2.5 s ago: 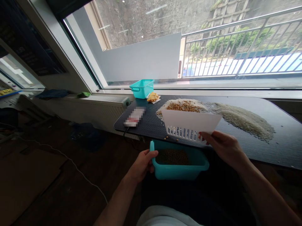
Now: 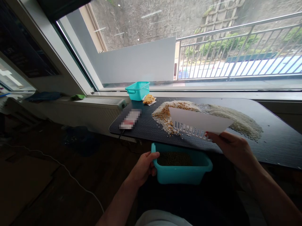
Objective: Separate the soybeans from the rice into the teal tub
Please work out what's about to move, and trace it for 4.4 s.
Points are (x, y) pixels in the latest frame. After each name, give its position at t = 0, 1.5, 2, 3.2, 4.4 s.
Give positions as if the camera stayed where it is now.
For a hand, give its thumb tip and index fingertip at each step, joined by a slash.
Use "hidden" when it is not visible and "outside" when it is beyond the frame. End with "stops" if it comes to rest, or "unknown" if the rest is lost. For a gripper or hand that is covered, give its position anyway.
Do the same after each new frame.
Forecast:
white slotted plastic scraper: (197, 124) (202, 124) (200, 126) (193, 128) (196, 130)
right hand: (207, 135)/(207, 137) (210, 138)/(209, 139) (210, 137)/(208, 139) (204, 137)/(203, 140) (203, 143)/(202, 146)

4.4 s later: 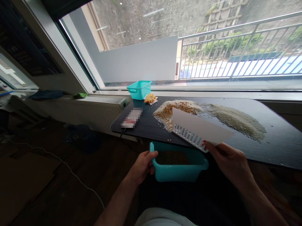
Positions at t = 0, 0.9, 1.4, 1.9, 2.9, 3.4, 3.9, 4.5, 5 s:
white slotted plastic scraper: (198, 129) (215, 123) (216, 118) (232, 114) (206, 116) (201, 122) (189, 130) (212, 122) (209, 120)
right hand: (205, 143)/(203, 145) (219, 133)/(218, 138) (220, 129)/(219, 133) (237, 126)/(235, 130) (213, 127)/(213, 132) (211, 131)/(209, 136) (202, 136)/(203, 142) (220, 130)/(220, 136) (218, 127)/(218, 132)

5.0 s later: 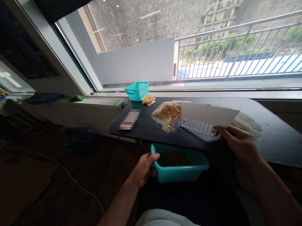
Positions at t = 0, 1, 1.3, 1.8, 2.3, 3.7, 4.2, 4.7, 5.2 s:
white slotted plastic scraper: (206, 119) (207, 118) (206, 118) (191, 129) (186, 124) (197, 120) (195, 121) (194, 122) (193, 123)
right hand: (214, 126)/(215, 132) (215, 124)/(214, 128) (215, 126)/(214, 131) (205, 135)/(205, 140) (198, 131)/(199, 136) (206, 127)/(205, 131) (204, 127)/(204, 132) (204, 129)/(204, 134) (204, 130)/(204, 135)

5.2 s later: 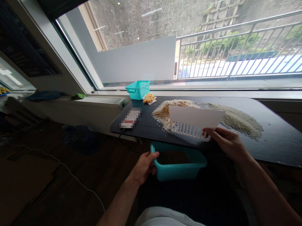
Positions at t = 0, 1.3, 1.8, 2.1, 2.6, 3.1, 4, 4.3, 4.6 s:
teal plastic tub with soybeans: (178, 162) (173, 160) (170, 159) (166, 157) (168, 158) (176, 161) stops
white slotted plastic scraper: (194, 122) (183, 123) (176, 128) (166, 121) (184, 128) (187, 120) (193, 115) (196, 114) (193, 118)
left hand: (160, 151)/(155, 158) (155, 150)/(150, 157) (152, 149)/(148, 157) (149, 147)/(144, 156) (150, 148)/(145, 156) (158, 151)/(154, 158) stops
right hand: (206, 129)/(205, 134) (194, 128)/(194, 134) (189, 133)/(188, 137) (178, 127)/(177, 130) (194, 135)/(195, 139) (197, 130)/(197, 136) (202, 123)/(202, 128) (204, 123)/(204, 129) (201, 125)/(202, 131)

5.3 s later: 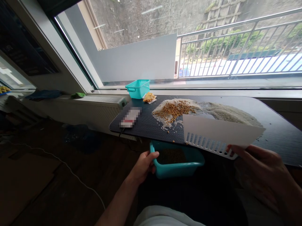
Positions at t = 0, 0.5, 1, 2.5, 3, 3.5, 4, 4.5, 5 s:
white slotted plastic scraper: (217, 135) (196, 128) (189, 121) (202, 118) (202, 125) (194, 131) (198, 112) (190, 117) (191, 120)
right hand: (230, 148)/(229, 149) (208, 138)/(208, 141) (199, 129)/(199, 134) (211, 127)/(212, 132) (213, 134)/(214, 139) (208, 141)/(206, 142) (204, 120)/(203, 124) (199, 123)/(199, 128) (201, 129)/(201, 133)

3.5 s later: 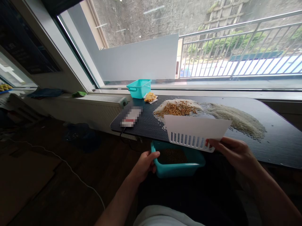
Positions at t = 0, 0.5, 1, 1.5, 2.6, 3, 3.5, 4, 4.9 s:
white slotted plastic scraper: (195, 132) (199, 112) (191, 117) (192, 121) (198, 128) (195, 125) (192, 126) (194, 125) (190, 129)
right hand: (209, 142)/(207, 143) (205, 121)/(204, 125) (200, 124)/(200, 129) (202, 130)/(202, 133) (210, 138)/(209, 140) (206, 135)/(205, 139) (204, 135)/(203, 138) (205, 134)/(205, 139) (203, 138)/(201, 142)

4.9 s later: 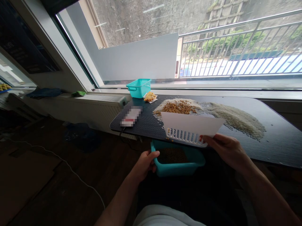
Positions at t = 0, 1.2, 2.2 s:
white slotted plastic scraper: (190, 129) (194, 124) (191, 124)

